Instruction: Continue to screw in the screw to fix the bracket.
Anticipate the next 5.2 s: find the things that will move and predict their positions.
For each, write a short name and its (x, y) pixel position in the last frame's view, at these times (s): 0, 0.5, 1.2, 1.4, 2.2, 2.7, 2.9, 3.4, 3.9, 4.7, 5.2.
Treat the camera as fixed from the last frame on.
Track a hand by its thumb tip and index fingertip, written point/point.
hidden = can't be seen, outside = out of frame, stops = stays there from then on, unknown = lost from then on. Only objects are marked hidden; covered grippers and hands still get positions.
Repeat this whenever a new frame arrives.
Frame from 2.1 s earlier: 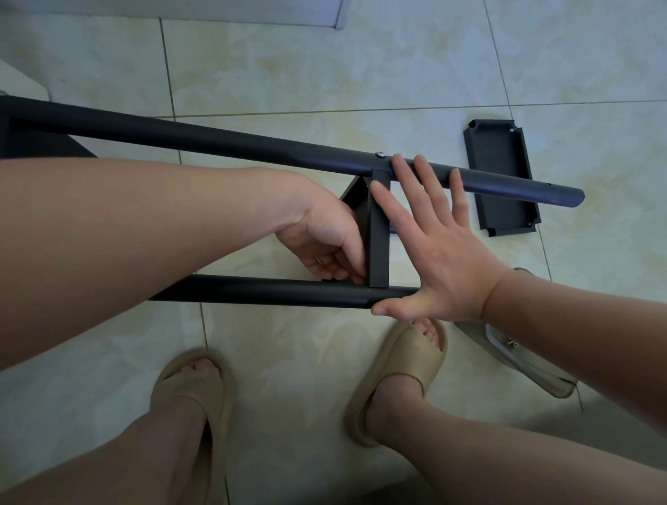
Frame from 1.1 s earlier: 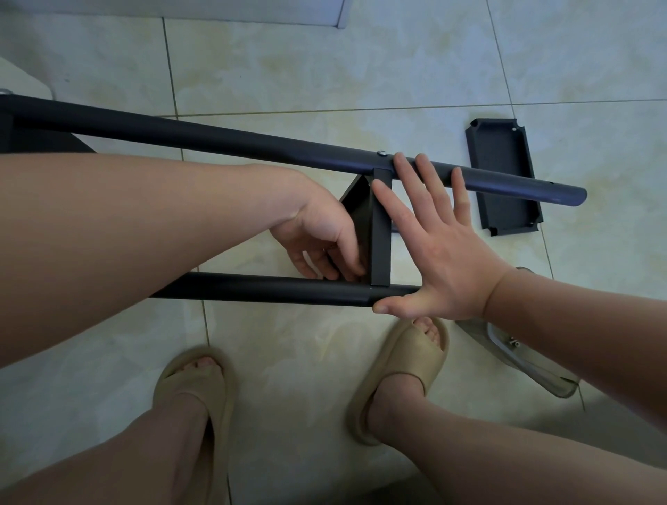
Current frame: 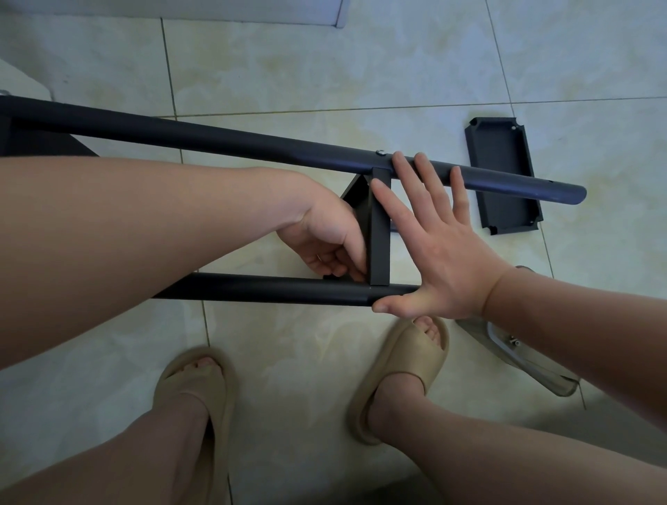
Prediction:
black metal shelf rack: (376, 229) (377, 229) (377, 229) (377, 229) (374, 227) (359, 240) (357, 244) (384, 237) (342, 199) (340, 183) (340, 183)
left hand: (360, 279)/(366, 279) (363, 277)/(366, 280) (362, 277)/(367, 279) (358, 279)/(366, 279) (355, 277)/(368, 276) (305, 311)/(298, 283) (296, 256)/(295, 243) (347, 175)/(352, 169) (269, 103)/(294, 82) (352, 168)/(354, 131) (526, 301)/(517, 281)
right hand: (364, 300)/(376, 181) (364, 300)/(376, 181) (364, 299)/(376, 182) (364, 300)/(376, 183) (366, 301)/(376, 182) (376, 289)/(386, 193) (406, 269)/(411, 190) (383, 210)/(403, 128) (330, 125)/(338, 73) (431, 199)/(432, 146) (564, 321)/(565, 282)

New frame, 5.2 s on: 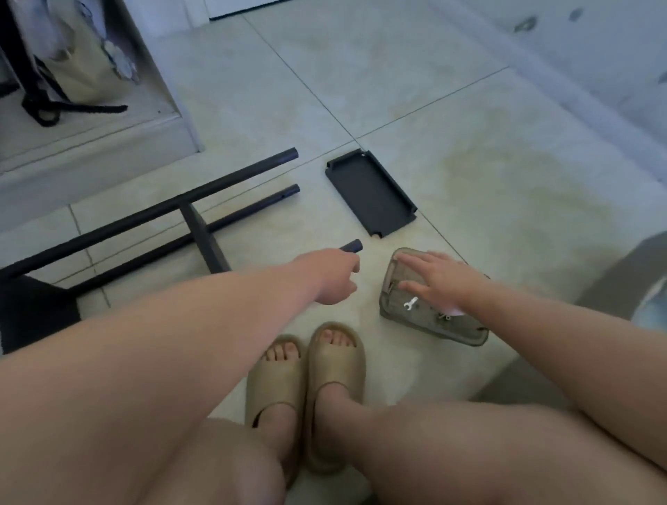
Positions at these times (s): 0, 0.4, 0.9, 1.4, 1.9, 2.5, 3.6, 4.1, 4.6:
silver screw: hidden hidden hidden (435, 298) (419, 261) hidden (227, 314) (233, 313) (234, 314)
left hand: (355, 280)/(355, 268) (386, 296)/(379, 293) (390, 295)/(385, 297) (391, 295)/(384, 297) (352, 292)/(344, 298) (204, 300)/(204, 302) (223, 287)/(231, 305) (230, 292)/(228, 311) (230, 293)/(224, 311)
right hand: (400, 281)/(397, 251) (431, 310)/(427, 300) (432, 299)/(429, 288) (437, 298)/(436, 297) (420, 263)/(420, 262) (291, 237)/(274, 250) (239, 320)/(237, 317) (243, 321)/(245, 320) (242, 322)/(244, 321)

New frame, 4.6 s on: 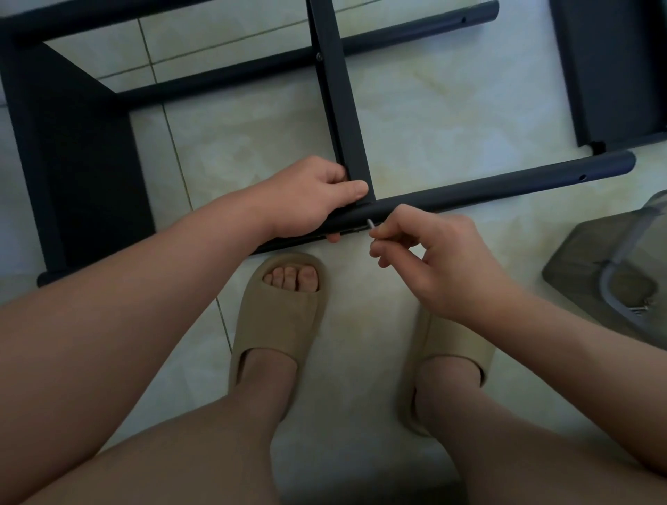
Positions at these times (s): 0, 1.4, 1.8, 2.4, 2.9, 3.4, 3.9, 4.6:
black metal shelf rack: (342, 106) (342, 106) (321, 76) (313, 69) stops
silver screw: (372, 226) (370, 222) (351, 186) hidden hidden (374, 181) (374, 181) hidden
small silver nut: (592, 237) (592, 237) (592, 237) (592, 237) (592, 237) (592, 237) (595, 243) outside
left hand: (364, 182)/(349, 211) (364, 182)/(351, 206) (349, 149)/(332, 172) (467, 165)/(441, 156) (663, 280)/(627, 240) (608, 268)/(613, 247) (608, 267)/(612, 250) outside/(634, 194)
right hand: (377, 242)/(381, 241) (367, 226)/(383, 222) (347, 181)/(366, 164) (519, 254)/(526, 175) (656, 309)/outside (596, 268)/(601, 230) (609, 250)/(598, 241) outside

